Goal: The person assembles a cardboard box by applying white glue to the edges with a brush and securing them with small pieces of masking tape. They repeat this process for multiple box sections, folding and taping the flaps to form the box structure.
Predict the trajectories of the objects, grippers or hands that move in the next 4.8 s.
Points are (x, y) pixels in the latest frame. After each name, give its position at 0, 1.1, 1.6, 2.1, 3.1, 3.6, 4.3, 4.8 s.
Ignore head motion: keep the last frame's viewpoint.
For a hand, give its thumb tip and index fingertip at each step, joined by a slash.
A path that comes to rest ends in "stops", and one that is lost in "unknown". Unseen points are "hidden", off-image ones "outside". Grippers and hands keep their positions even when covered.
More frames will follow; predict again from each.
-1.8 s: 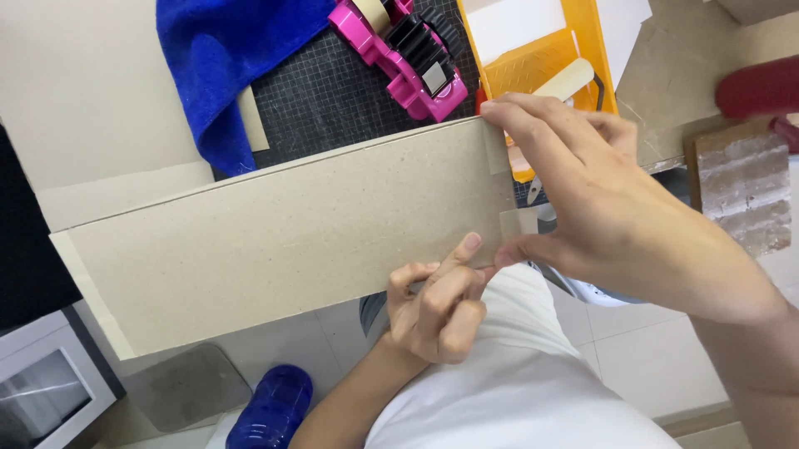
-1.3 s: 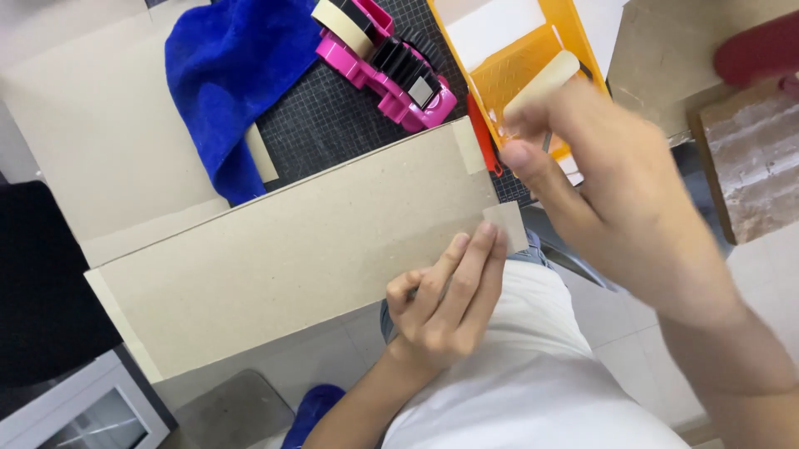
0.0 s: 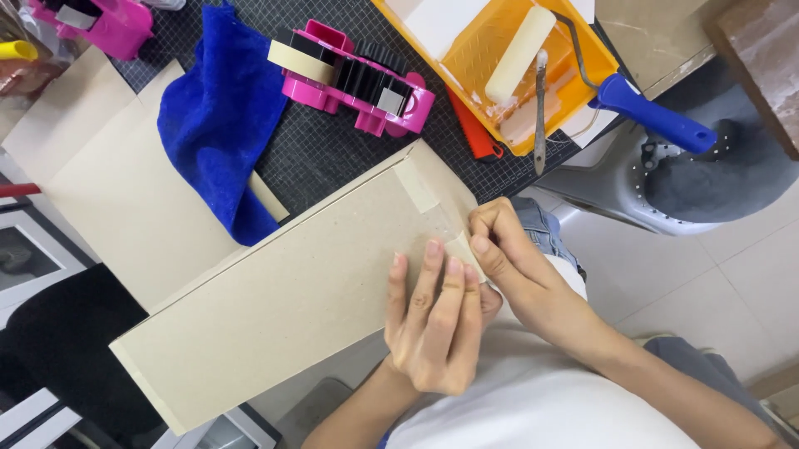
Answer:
taped cardboard box: (293, 289) (291, 313) (287, 328) (280, 340) (278, 344) (277, 345) (277, 339) (277, 336)
piece of masking tape: (464, 253) (469, 274) (468, 276) hidden hidden hidden hidden hidden
piece of masking tape: (391, 101) (387, 110) (387, 117) (477, 232) (471, 236) (461, 238) (460, 230) (461, 229)
left hand: (470, 283)/(473, 272) (467, 290)/(480, 313) (460, 286)/(474, 313) (454, 284)/(459, 287) (459, 279)/(455, 274) (450, 283)/(451, 274) (444, 284)/(446, 269) (444, 280)/(448, 264)
right hand: (479, 236)/(483, 254) (387, 103)/(392, 103) (392, 112)/(398, 117) (484, 230)/(484, 218) (476, 235)/(480, 226) (437, 221)/(450, 218) (433, 208)/(448, 206) (434, 204)/(449, 202)

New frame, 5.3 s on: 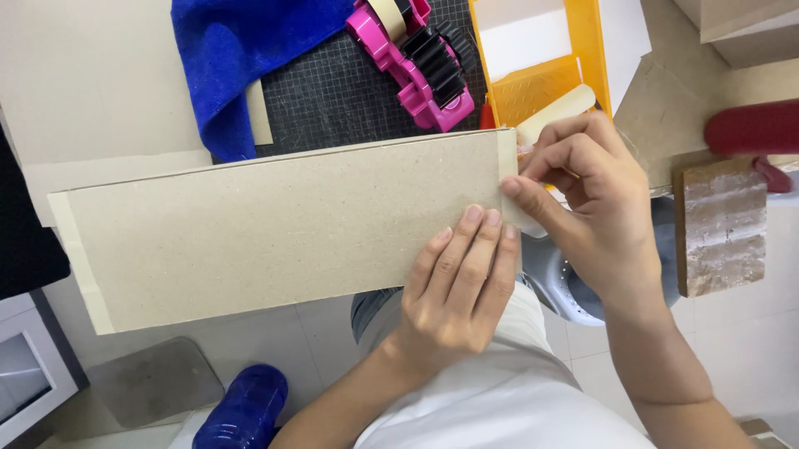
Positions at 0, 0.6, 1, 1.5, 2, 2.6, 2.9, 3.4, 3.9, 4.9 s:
taped cardboard box: (287, 229) (300, 233) (299, 232) (329, 242) (346, 240) (374, 238) (383, 236) (404, 221) (410, 216) (406, 224)
piece of masking tape: hidden hidden (499, 248) (524, 258) (516, 263) (515, 271) (509, 277) (507, 275) (521, 265) (495, 276)
piece of masking tape: (518, 210) (522, 194) (526, 204) (516, 207) (517, 209) (513, 218) (512, 221) (506, 219) (499, 215) (481, 232)
left hand: (507, 240)/(513, 234) (512, 298)/(504, 325) (482, 240)/(489, 222) (510, 227)/(515, 197) (516, 250)/(516, 202) (509, 261)/(510, 210) (493, 259)/(490, 207) (496, 251)/(503, 193) (516, 241)/(518, 187) (481, 255)/(477, 202)
right hand: (508, 181)/(529, 178) (490, 224)/(490, 130) (504, 141)/(497, 132) (546, 185)/(517, 212) (537, 189)/(531, 227) (532, 198)/(524, 223) (528, 196)/(527, 223) (530, 207)/(516, 225) (520, 221)/(508, 218) (559, 305)/(527, 139)

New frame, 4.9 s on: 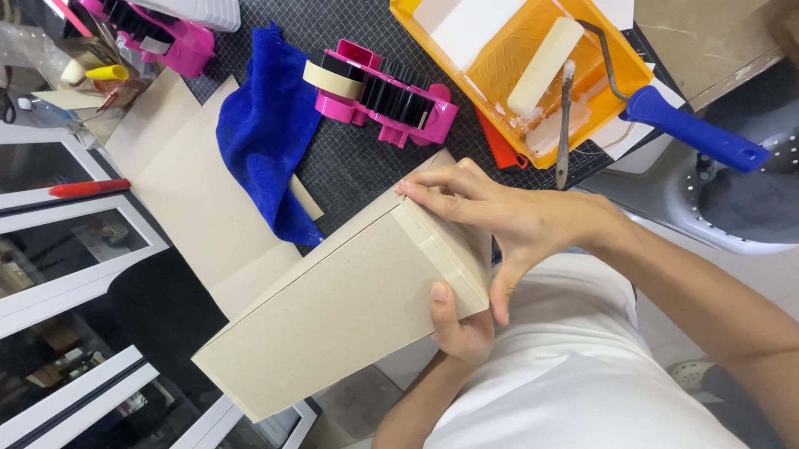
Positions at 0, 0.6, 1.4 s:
taped cardboard box: (343, 297) (337, 309) (326, 302)
piece of masking tape: (444, 259) (446, 259) (455, 237)
left hand: (442, 285)/(440, 228) (446, 288)/(425, 235) (436, 264)/(452, 229)
right hand: (510, 320)/(407, 187) (420, 242)/(411, 218) (457, 308)/(384, 193)

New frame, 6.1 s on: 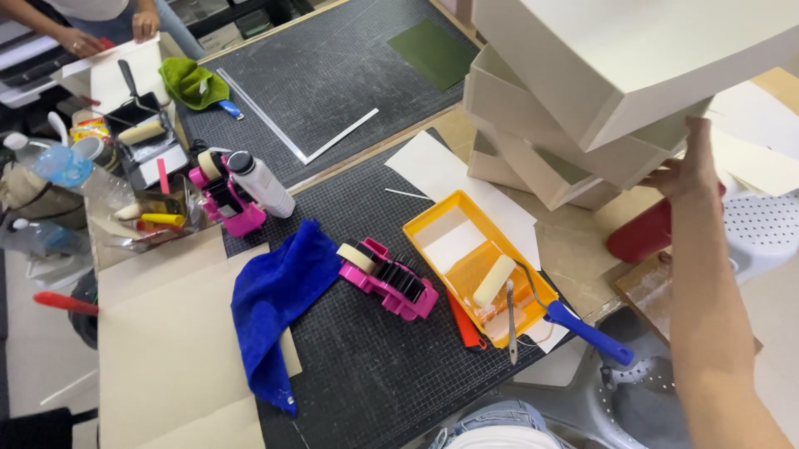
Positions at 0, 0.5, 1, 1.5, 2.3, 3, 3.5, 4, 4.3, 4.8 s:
scored cardboard sheet with flaps: (175, 349) (125, 397) (146, 384) outside outside outside outside outside outside outside
blue cloth: (277, 299) (277, 299) (277, 299) (277, 299) (281, 402) (273, 247) (348, 203) stops
right hand: (689, 115)/(676, 129) (507, 242)/(504, 226) unknown

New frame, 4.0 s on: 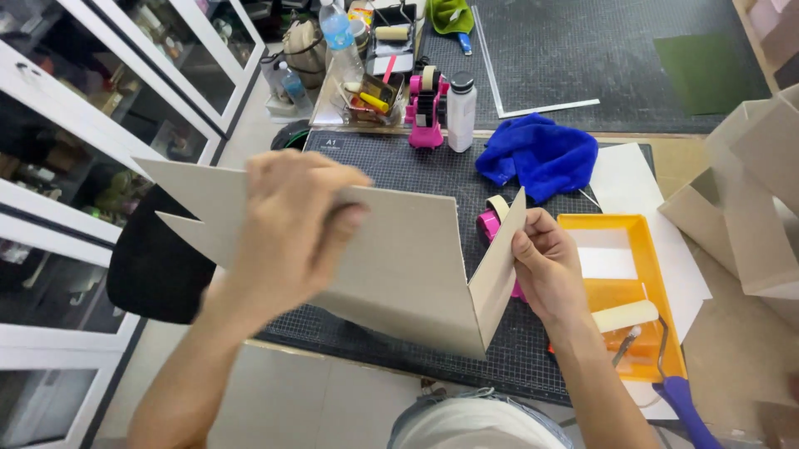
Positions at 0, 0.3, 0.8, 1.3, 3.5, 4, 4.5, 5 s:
scored cardboard sheet with flaps: (362, 268) (331, 281) (336, 306) (320, 316) (437, 284) (447, 270) (416, 293) (397, 315)
glue brush: hidden hidden hidden hidden (626, 350) (708, 375) (605, 387) (591, 383)
left hand: (352, 207)/(355, 190) (399, 191)/(385, 206) (393, 229)/(396, 242) (426, 260)/(399, 267) (430, 357)/(434, 354) (479, 333)/(498, 329) (492, 274)/(508, 259) (465, 270)/(483, 251)
right hand: (515, 234)/(514, 225) (512, 258)/(513, 238) (473, 277)/(471, 254) (446, 279)/(443, 264) (605, 377)/(606, 365) (730, 401)/(731, 396) (619, 435)/(629, 431) (597, 423)/(605, 412)

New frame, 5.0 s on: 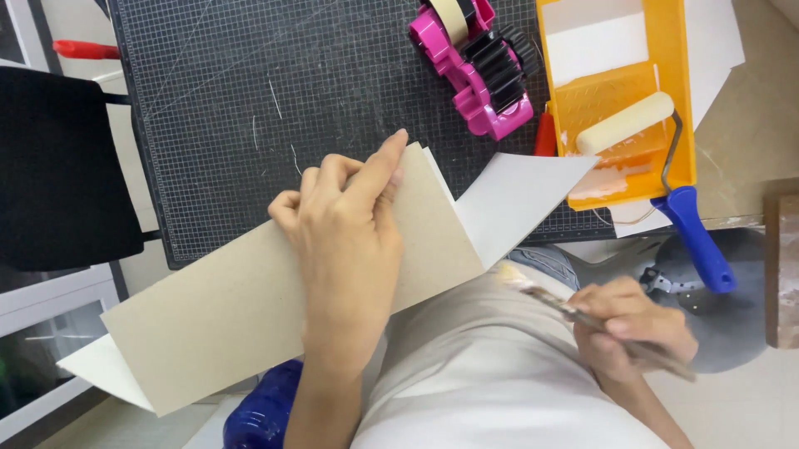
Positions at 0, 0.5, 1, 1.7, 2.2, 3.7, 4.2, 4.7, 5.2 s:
scored cardboard sheet with flaps: (293, 287) (291, 291) (288, 292) (280, 295) (279, 300) stops
glue brush: (593, 322) (607, 309) (605, 324) (662, 295) (731, 222) (583, 316) (593, 303) (643, 263) (691, 218)
right hand: (593, 334)/(605, 327) (604, 321)/(616, 317) (612, 331)/(617, 324) (669, 291)/(678, 297) (733, 233)/(745, 232) (601, 324)/(590, 318) (612, 314)/(599, 304) (660, 277)/(649, 266) (710, 234)/(703, 225)

